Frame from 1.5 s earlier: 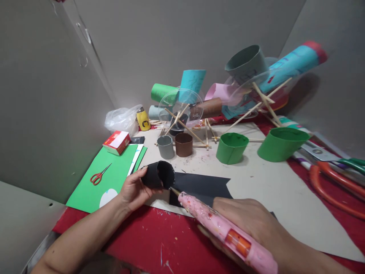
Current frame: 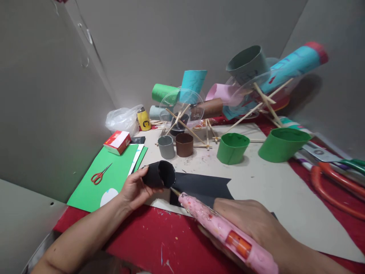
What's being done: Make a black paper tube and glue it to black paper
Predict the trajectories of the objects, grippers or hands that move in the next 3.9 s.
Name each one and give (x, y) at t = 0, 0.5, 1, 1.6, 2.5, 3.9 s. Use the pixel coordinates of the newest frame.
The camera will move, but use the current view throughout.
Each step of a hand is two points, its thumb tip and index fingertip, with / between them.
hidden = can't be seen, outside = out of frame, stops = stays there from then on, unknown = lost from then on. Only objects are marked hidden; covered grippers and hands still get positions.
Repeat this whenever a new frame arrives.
black paper tube: (159, 175) (160, 177) (163, 179) (163, 181) (163, 181) (165, 184)
left hand: (149, 169)/(156, 168) (151, 170)/(157, 168) (154, 171)/(160, 172) (156, 172)/(164, 174) (156, 173)/(163, 172) (158, 175)/(166, 177)
right hand: (210, 219)/(228, 237) (211, 224)/(227, 239) (209, 223)/(227, 239) (207, 217)/(220, 231) (207, 224)/(224, 237) (208, 222)/(228, 237)

